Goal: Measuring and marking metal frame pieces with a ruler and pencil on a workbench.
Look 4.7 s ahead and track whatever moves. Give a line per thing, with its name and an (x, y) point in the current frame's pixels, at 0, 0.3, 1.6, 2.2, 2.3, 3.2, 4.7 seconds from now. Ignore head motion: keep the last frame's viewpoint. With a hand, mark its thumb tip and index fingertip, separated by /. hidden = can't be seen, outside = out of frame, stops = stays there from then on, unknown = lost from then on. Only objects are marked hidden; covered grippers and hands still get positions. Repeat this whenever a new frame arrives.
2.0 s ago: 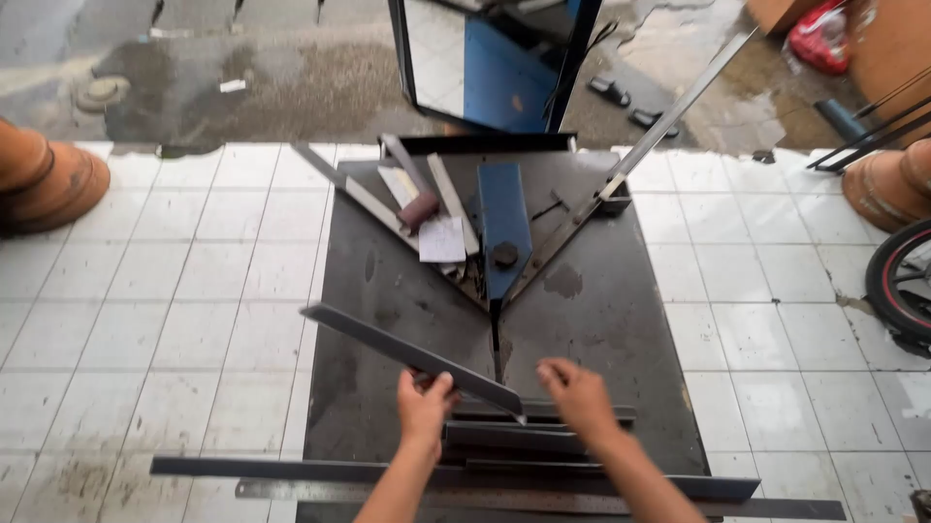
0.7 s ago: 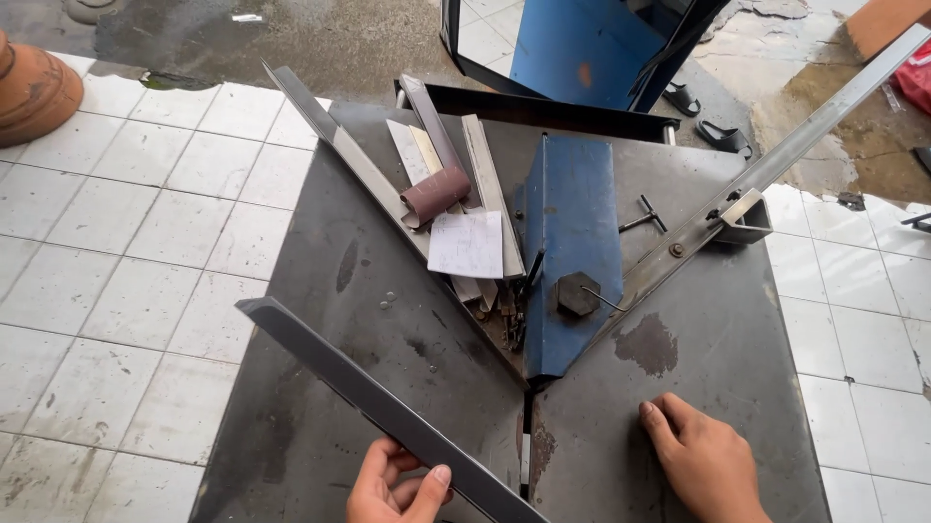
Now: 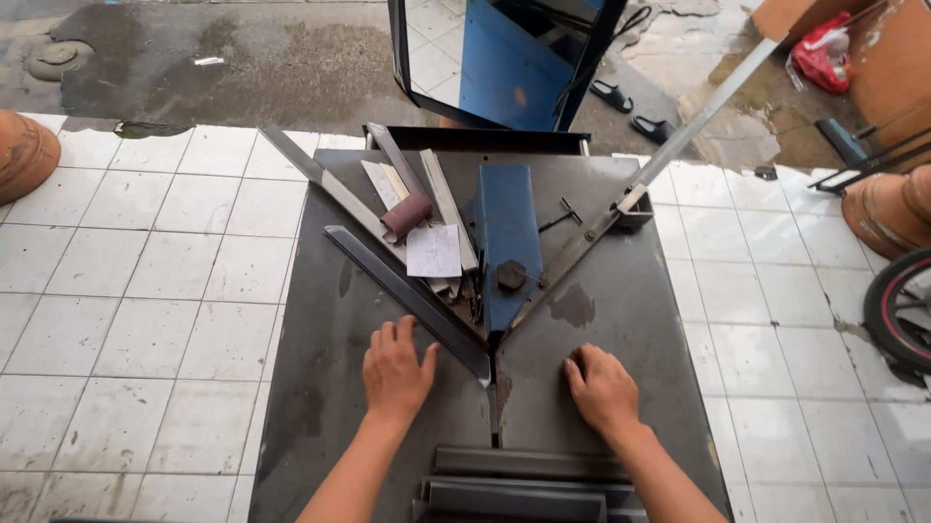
short dark mitred frame piece: (409, 301) (410, 294) (412, 294) (413, 290) (413, 293) (414, 270) outside
left hand: (435, 345)/(414, 324) (450, 379)/(441, 329) (451, 380)/(442, 327) (454, 377)/(443, 324) (454, 378)/(443, 325) (443, 355)/(443, 306) outside
right hand: (569, 362)/(576, 370) (569, 369)/(574, 368) (572, 369)/(573, 342) (571, 368)/(574, 339) (571, 368)/(574, 340) (569, 343)/(571, 319) outside

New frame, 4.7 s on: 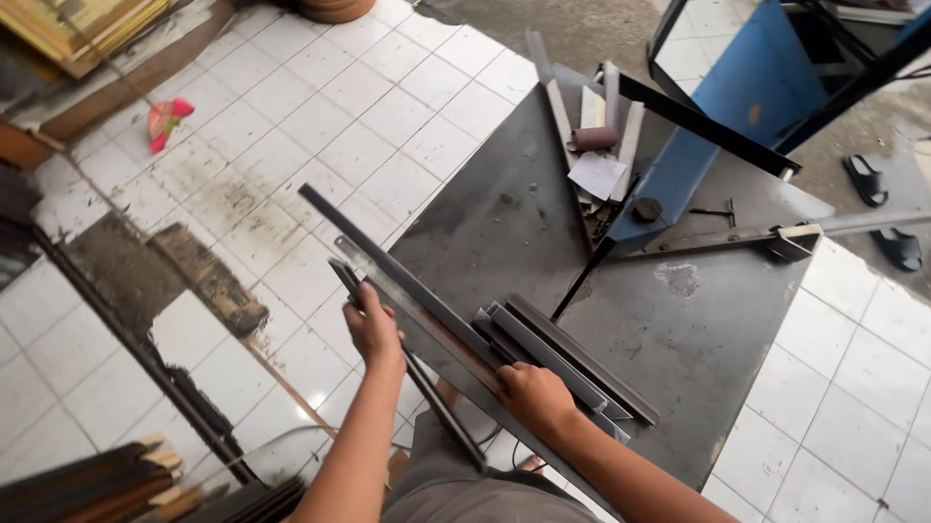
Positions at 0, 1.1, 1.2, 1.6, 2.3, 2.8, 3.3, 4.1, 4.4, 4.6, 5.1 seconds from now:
short dark mitred frame piece: (409, 366) (489, 440) (489, 441) (500, 445) (774, 376) (659, 292) (585, 272) (538, 261) (501, 250) (509, 254) (499, 227)
long steel ruler: (480, 375) (489, 392) (489, 395) (501, 391) outside outside (699, 335) (611, 296) (601, 304) (601, 311) (597, 293)
left hand: (362, 286)/(376, 303) (423, 382)/(439, 392) (424, 382)/(439, 392) (433, 371)/(449, 385) (704, 213)/(716, 250) (613, 209)/(621, 220) (536, 208)/(567, 213) (503, 186)/(527, 198) (440, 192)/(458, 221) (416, 187)/(468, 195) (431, 170)/(466, 179)
right hand: (506, 391)/(507, 385) (520, 429)/(531, 410) (519, 433)/(530, 414) (534, 408)/(529, 407) outside outside (791, 380)/(778, 372) (658, 335)/(650, 350) (643, 334)/(636, 349) (637, 337)/(630, 348) (649, 271)/(650, 276)

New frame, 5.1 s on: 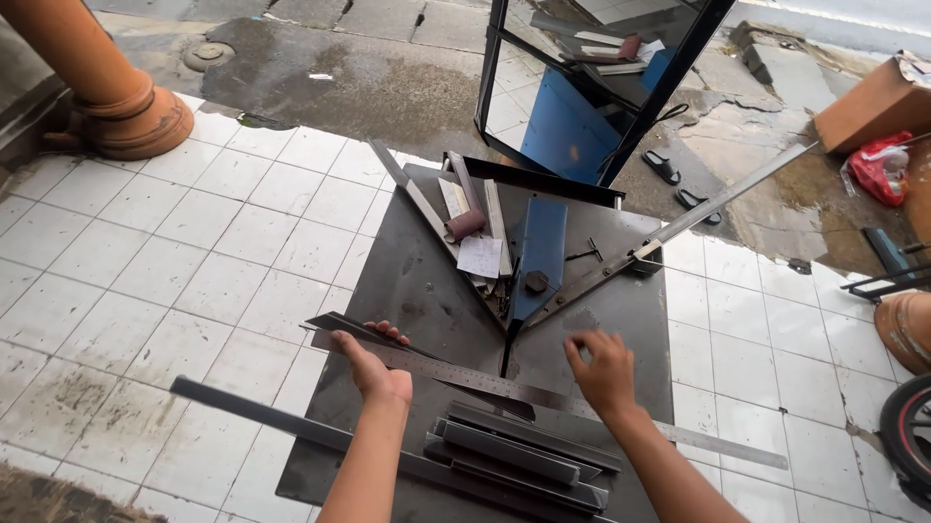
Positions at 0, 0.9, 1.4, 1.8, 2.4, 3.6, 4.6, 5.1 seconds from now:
short dark mitred frame piece: (422, 360) (394, 352) (385, 368) (368, 368) (358, 366) (356, 364) (357, 361) (366, 357)
long steel ruler: (538, 397) (504, 389) (485, 399) (471, 393) (461, 393) (461, 394) (463, 395) (479, 390)
black pencil: hidden (489, 346) (492, 385) (487, 380) (481, 380) (478, 380) (478, 380) (486, 382)
left hand: (332, 333)/(371, 325) (310, 324)/(352, 324) (306, 342)/(341, 339) (290, 341)/(335, 342) (283, 339)/(325, 340) (280, 334)/(321, 338) (280, 330)/(321, 339) (287, 326)/(324, 334)
right hand: (567, 343)/(568, 345) (490, 313)/(499, 314) (472, 400)/(477, 403) (468, 396)/(475, 407) (463, 394)/(468, 400) (459, 395)/(462, 401) (459, 396)/(464, 404) (468, 390)/(467, 385)

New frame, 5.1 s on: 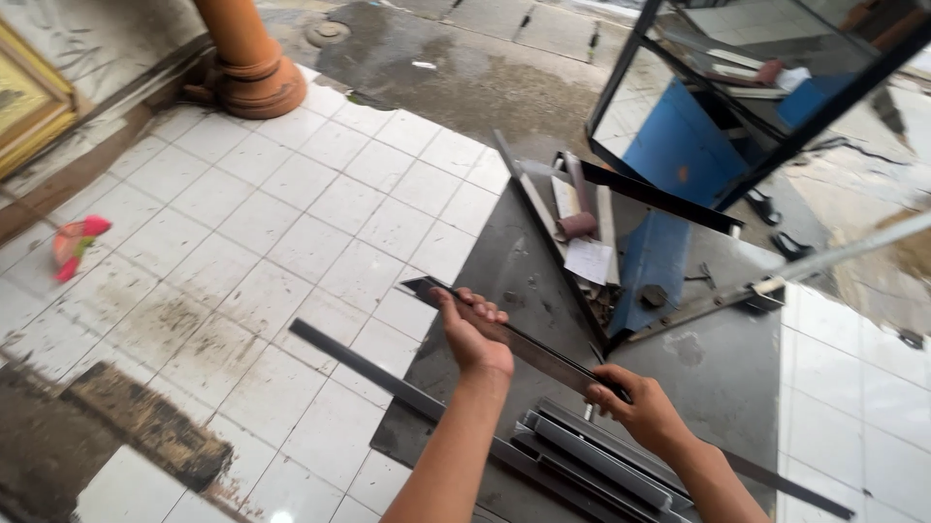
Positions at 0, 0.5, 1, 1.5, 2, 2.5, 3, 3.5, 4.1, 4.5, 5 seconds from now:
short dark mitred frame piece: (503, 333) (513, 324) (516, 323) (516, 319) (513, 317) (515, 317) (515, 316) (512, 321) (393, 273) (583, 397) (586, 467)
long steel ruler: (611, 389) (668, 394) (672, 388) (676, 389) (673, 389) (673, 390) (673, 390) (677, 391) (717, 436) (650, 496) outside
black pencil: (608, 384) (655, 325) (665, 329) (665, 334) (664, 333) (666, 334) (668, 334) (692, 369) (750, 444) (646, 503) outside
left hand: (434, 289)/(468, 303) (416, 291)/(449, 298) (419, 295)/(451, 299) (419, 286)/(454, 295) (416, 286)/(451, 293) (419, 286)/(454, 292) (422, 284)/(456, 291) (413, 293)/(445, 296) (321, 293)/(338, 281) (496, 348)/(518, 356) (511, 412)/(529, 419)
right hand: (590, 387)/(584, 383) (670, 312)/(636, 311) (634, 331)/(635, 336) (629, 343)/(636, 342) (628, 342)/(633, 342) (630, 342)/(637, 343) (633, 342)/(638, 344) (682, 364)/(668, 368) (715, 431)/(714, 438) (624, 475)/(630, 488) outside/(594, 516)

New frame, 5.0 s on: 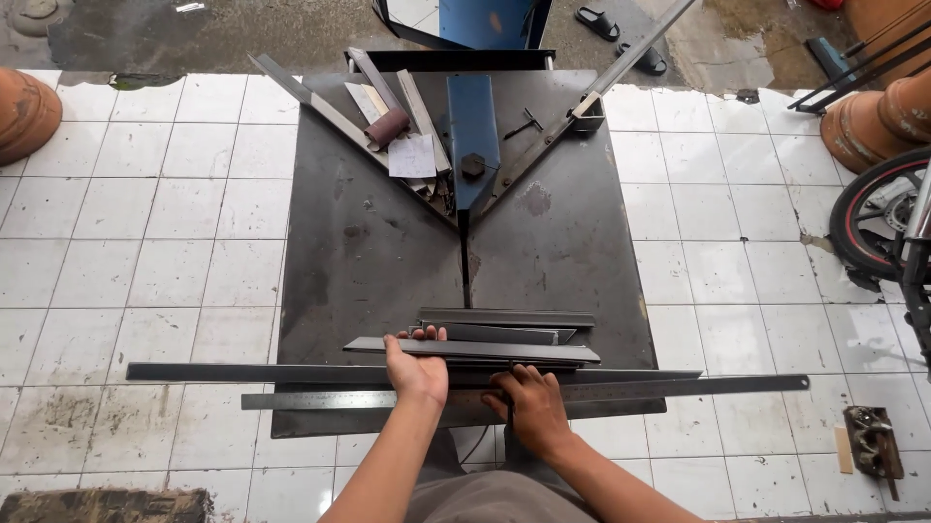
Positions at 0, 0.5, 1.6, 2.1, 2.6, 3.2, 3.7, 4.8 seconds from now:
short dark mitred frame piece: (471, 349) (480, 338) (492, 252) (584, 210) (544, 210) (520, 211) (510, 203) (512, 200)
black pencil: (511, 405) (518, 404) (618, 300) stops
left hand: (385, 338)/(404, 336) (390, 333)/(411, 331) (469, 210)/(466, 217) (539, 293)/(528, 281) (475, 285)/(479, 271) (452, 267)/(448, 259) (417, 263)/(414, 238) (417, 264)/(415, 238)
right hand: (487, 397)/(494, 385) (505, 389)/(501, 382) (546, 321)/(539, 280) (579, 228)/(571, 216) (538, 212)/(534, 207) (507, 209)/(544, 201) (498, 218)/(513, 196) (494, 219)/(512, 194)

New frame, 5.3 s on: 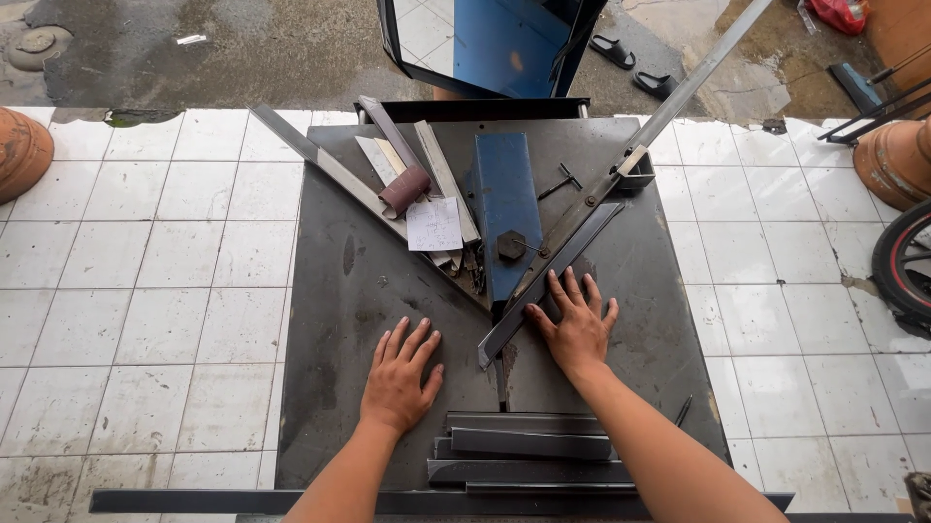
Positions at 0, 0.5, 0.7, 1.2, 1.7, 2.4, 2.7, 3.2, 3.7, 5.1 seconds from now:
short dark mitred frame piece: (550, 283) (557, 247) (558, 261) (561, 280) (555, 284) (557, 277) (556, 280) (553, 279) (552, 245) (557, 279)
small dark frame offcut: hidden (484, 328) (484, 328) (416, 334) (418, 331) (420, 331) (419, 331) (421, 328) (420, 291) (420, 328)
left hand: (440, 367)/(439, 335) (436, 333)/(439, 305) (442, 347)/(437, 320) (422, 347)/(410, 333) (423, 344)/(410, 331) (424, 344)/(412, 329) (424, 344)/(411, 331) (424, 340)/(413, 328) (423, 301)/(412, 291) (424, 338)/(412, 328)
right hand: (529, 308)/(550, 275) (527, 279)/(546, 246) (528, 293)/(549, 261) (531, 314)/(554, 282) (527, 328)/(523, 326) (541, 307)/(553, 274) (538, 310)/(552, 276) (549, 311)/(549, 273) (544, 278)/(544, 239) (537, 308)/(528, 293)

